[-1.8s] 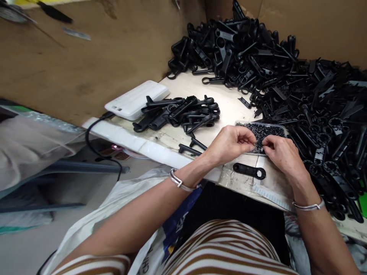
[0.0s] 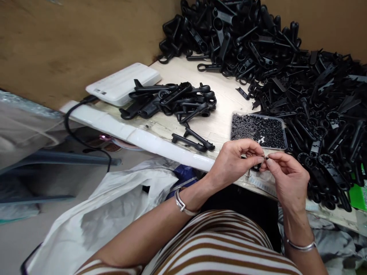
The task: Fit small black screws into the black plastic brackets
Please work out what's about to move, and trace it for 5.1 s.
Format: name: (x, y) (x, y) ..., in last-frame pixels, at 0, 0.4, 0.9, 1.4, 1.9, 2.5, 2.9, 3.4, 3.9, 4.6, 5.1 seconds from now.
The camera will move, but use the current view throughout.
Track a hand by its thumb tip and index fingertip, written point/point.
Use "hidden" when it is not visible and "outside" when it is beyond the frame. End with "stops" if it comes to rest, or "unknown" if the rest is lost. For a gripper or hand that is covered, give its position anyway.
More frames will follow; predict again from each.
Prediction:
small black screw: (267, 158) (265, 160) (264, 162) (264, 162) (264, 169) hidden hidden hidden hidden hidden hidden
left hand: (265, 160)/(263, 157) (261, 160)/(264, 162) (261, 163)/(264, 166) (258, 164)/(263, 165) (240, 167)/(246, 170) (241, 169)/(245, 172) (242, 168)/(245, 172) (243, 169)/(246, 172) (242, 168)/(246, 170) (241, 169)/(246, 171) (246, 165)/(251, 167)
right hand: (265, 160)/(268, 156) (265, 162)/(264, 160) (264, 164)/(264, 162) (266, 164)/(264, 165) (266, 171)/(263, 173) (258, 170)/(259, 178) (261, 169)/(261, 180) (259, 168)/(261, 178) (260, 168)/(261, 177) (260, 168)/(260, 179) (264, 165)/(269, 155)

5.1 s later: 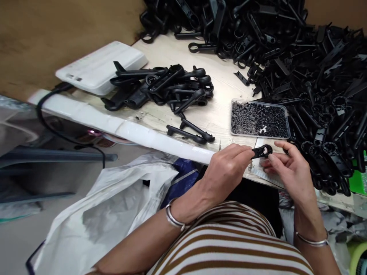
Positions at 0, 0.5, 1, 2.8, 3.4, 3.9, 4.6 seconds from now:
black plastic bracket: (197, 129) (197, 129) (197, 129) (244, 147) (248, 155) (249, 156) (252, 159)
left hand: (249, 156)/(255, 158) (253, 159)/(256, 161) (255, 160)/(261, 162) (239, 150)/(239, 153) (243, 156)/(243, 161) (241, 155)/(243, 161) (235, 122)/(234, 132)
right hand: (268, 155)/(272, 145) (265, 152)/(271, 143) (263, 150)/(269, 138) (295, 154)/(289, 141) (268, 128)/(267, 126) (270, 126)/(267, 129) (271, 139)/(273, 135)

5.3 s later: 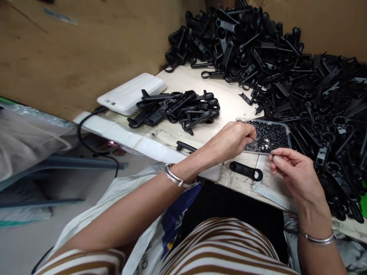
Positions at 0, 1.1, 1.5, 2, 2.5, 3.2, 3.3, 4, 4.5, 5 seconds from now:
black plastic bracket: (246, 171) (246, 171) (246, 171) (246, 171) (255, 176) stops
small black screw: (271, 155) (265, 162) (266, 163) (265, 166) (267, 179) (262, 179) (261, 179) hidden hidden hidden
left hand: (249, 139)/(251, 144) (269, 170)/(261, 159) (270, 171)/(262, 165) (260, 169)/(263, 169) (243, 177)/(248, 179) (244, 181)/(248, 183) stops
right hand: (271, 158)/(271, 153) (264, 169)/(268, 163) (265, 167)/(266, 162) (268, 168)/(263, 169) (270, 181)/(266, 183) (265, 182)/(262, 185) (263, 182)/(261, 185) (263, 181)/(261, 187) (262, 181)/(263, 191) (263, 181)/(263, 192)

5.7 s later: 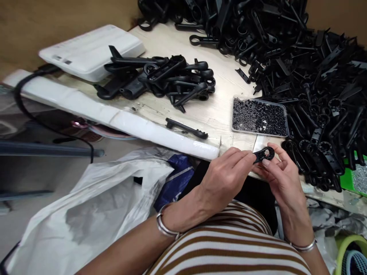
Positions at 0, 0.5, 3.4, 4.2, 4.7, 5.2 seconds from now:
black plastic bracket: hidden hidden (238, 150) (248, 152) stops
left hand: (252, 161)/(256, 164) (253, 164)/(259, 165) (228, 147)/(230, 156) (241, 153)/(238, 158) (238, 115)/(240, 126) unknown
right hand: (263, 159)/(268, 146) (260, 155)/(263, 146) (286, 140)/(282, 134) (257, 126)/(255, 131) (276, 128)/(275, 128) (278, 124)/(276, 128)

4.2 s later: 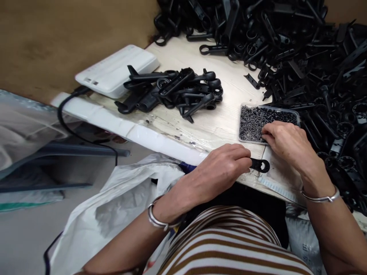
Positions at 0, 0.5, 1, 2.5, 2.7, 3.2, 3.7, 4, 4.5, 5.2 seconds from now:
tiny metal spring: hidden hidden hidden (274, 136) (271, 136) (271, 135) (282, 140) (282, 139) (281, 142) (286, 147)
left hand: (249, 166)/(246, 170) (246, 125)/(248, 136) unknown
right hand: (267, 134)/(264, 139) (289, 138)/(287, 138) (290, 135)/(288, 139) (287, 137)/(285, 145) (284, 135)/(283, 138) (285, 130)/(278, 133) (290, 138)/(287, 136) (292, 131)/(285, 138) (291, 137)/(292, 134) (288, 142)/(285, 137)

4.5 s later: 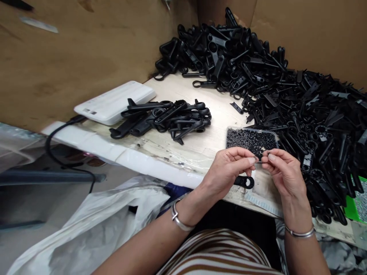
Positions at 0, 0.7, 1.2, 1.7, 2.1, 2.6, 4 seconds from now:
small black screw: (266, 157) (265, 156) (265, 163) (259, 167) (258, 169) (260, 171) (262, 183)
tiny metal spring: (257, 160) (262, 164) (257, 164) (256, 167) (257, 169) (256, 171) hidden
left hand: (261, 161)/(256, 159) (264, 167)/(262, 166) (263, 166)/(257, 165) (262, 169)/(257, 167) (260, 171)/(258, 170) (260, 172)/(259, 171) (238, 187)/(240, 186)
right hand: (268, 155)/(269, 152) (266, 159)/(263, 156) (264, 169)/(265, 162) (261, 173)/(262, 169) (263, 175)/(259, 172) (261, 176)/(264, 173) (265, 186)/(266, 190)

